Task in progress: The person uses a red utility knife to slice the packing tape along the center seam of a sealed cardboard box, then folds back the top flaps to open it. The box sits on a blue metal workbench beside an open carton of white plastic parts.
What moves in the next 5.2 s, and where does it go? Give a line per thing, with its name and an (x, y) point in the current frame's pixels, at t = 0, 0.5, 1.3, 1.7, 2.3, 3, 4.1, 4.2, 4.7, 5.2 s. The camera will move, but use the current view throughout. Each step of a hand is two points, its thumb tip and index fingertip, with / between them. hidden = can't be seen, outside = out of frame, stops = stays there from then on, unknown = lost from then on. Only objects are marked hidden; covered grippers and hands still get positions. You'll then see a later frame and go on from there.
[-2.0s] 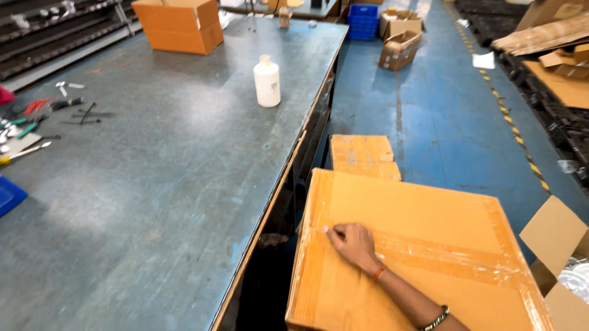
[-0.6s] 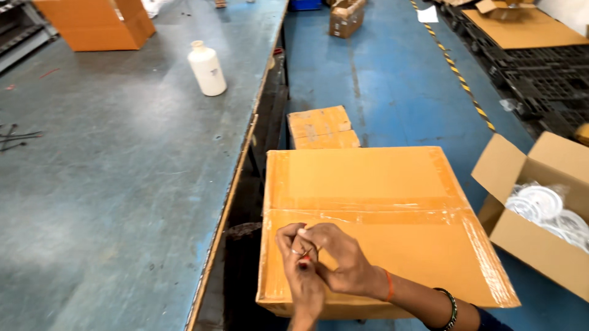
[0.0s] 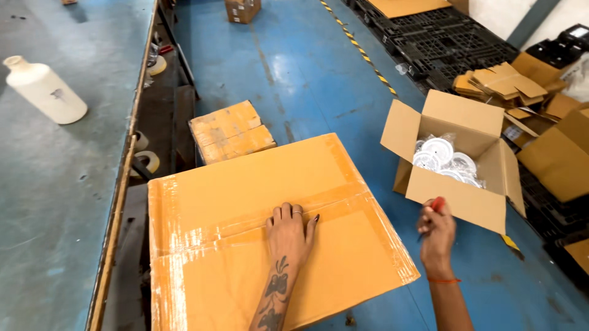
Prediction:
large taped cardboard box: (271, 239) (251, 243) stops
red-handled cutting tool: (433, 210) (385, 248) (431, 216) (440, 213) (413, 215) (393, 220) (429, 216) (474, 220) (393, 224) (366, 172)
left hand: (314, 217)/(300, 213) (319, 222)/(295, 219) (298, 220)/(287, 242) (298, 221)/(289, 236) (300, 217)/(290, 233) (298, 217)/(290, 233) (303, 215)/(294, 235) (303, 215)/(296, 233) (303, 215)/(296, 232) (307, 218)/(299, 231)
right hand: (425, 210)/(425, 207) (384, 242)/(376, 250) (453, 203)/(434, 229) (454, 199)/(433, 225) (439, 195)/(428, 223) (409, 204)/(404, 228) (454, 197)/(438, 224) (491, 207)/(466, 232) (407, 209)/(401, 233) (351, 170)/(364, 183)

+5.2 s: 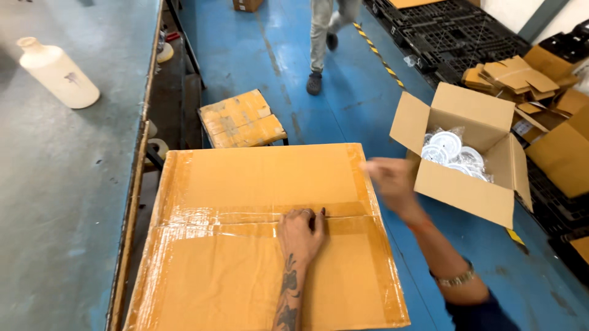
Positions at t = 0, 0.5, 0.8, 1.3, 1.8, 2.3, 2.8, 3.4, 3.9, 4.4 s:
red-handled cutting tool: (382, 168) (319, 174) (318, 176) (312, 177) (345, 160) (424, 184) (399, 200) (417, 196) (393, 207) (442, 191)
right hand: (367, 166)/(378, 179) (303, 183)/(314, 169) (302, 183)/(310, 172) (300, 183)/(305, 175) (327, 161)/(351, 170) (426, 165)/(423, 196) (433, 171)/(428, 199) (426, 179)/(424, 199) (410, 183)/(409, 210) (450, 172)/(437, 199)

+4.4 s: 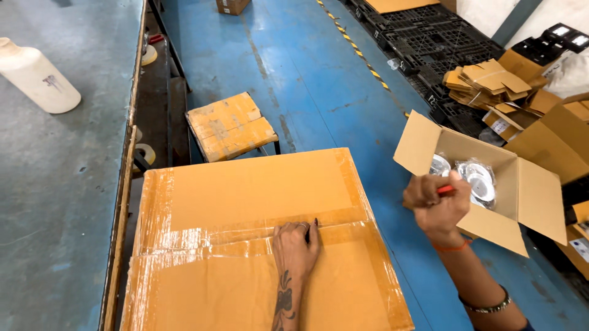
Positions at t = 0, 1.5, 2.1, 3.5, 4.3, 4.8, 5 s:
large taped cardboard box: (262, 241) (261, 260) (267, 288) (270, 258) (263, 239) stops
red-handled cutting tool: (434, 193) (320, 181) (416, 270) (369, 257) (372, 250) (385, 252) (423, 227)
left hand: (312, 222)/(308, 235) outside outside outside/(271, 324) (332, 245)/(308, 196) (333, 230)/(330, 205) (322, 227)/(326, 205)
right hand: (442, 175)/(430, 201) (306, 176)/(321, 179) (390, 274)/(420, 274) (354, 252)/(367, 252) (353, 247)/(367, 251) (362, 247)/(376, 255) (444, 205)/(431, 228)

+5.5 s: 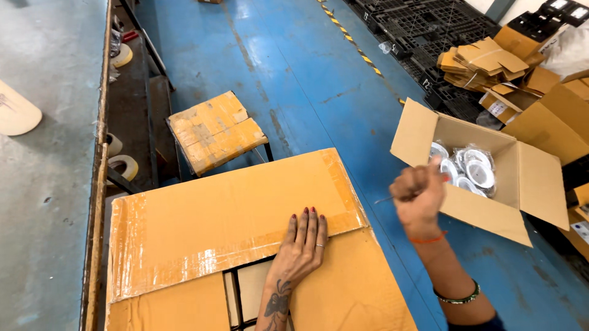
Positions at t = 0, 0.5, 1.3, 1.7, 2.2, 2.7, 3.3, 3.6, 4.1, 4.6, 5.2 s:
large taped cardboard box: (250, 262) (250, 262) (250, 262) (250, 262) (250, 262) (250, 262) (269, 248) (270, 250) (276, 244) (275, 235) (275, 235)
red-handled cutting tool: (419, 187) (406, 186) (373, 166) (408, 216) (432, 241) (261, 263) outside outside outside outside outside
left hand: (315, 237)/(318, 215) (317, 236)/(317, 214) (319, 237)/(318, 214) (322, 233)/(318, 212) (319, 227)/(317, 207) (277, 274)/(266, 254) outside outside outside outside outside
right hand: (436, 161)/(423, 191) (411, 162)/(406, 191) (376, 140)/(377, 168) (401, 198)/(404, 225) (412, 233)/(415, 249) (243, 284)/(219, 266) (148, 272)/(134, 240) (174, 249)/(141, 233) (239, 257)/(219, 216) (245, 246)/(229, 223) (258, 230)/(221, 218)

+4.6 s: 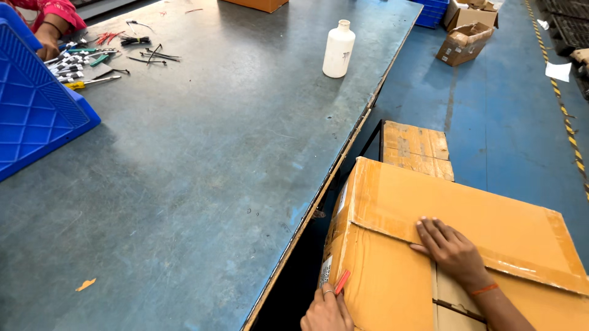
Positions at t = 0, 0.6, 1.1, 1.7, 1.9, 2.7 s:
red-handled cutting tool: (340, 285) (297, 195) (321, 189) (323, 185) (328, 188) (327, 226)
left hand: (341, 296)/(328, 287) (303, 190)/(305, 189) (312, 166)/(321, 190) (322, 164)/(324, 186) (332, 169)/(336, 190) (329, 208)/(331, 231)
right hand: (414, 244)/(419, 220) (425, 244)/(406, 212) (425, 246)/(407, 216) (426, 249)/(408, 218) (424, 248)/(406, 217) (411, 252)/(392, 220)

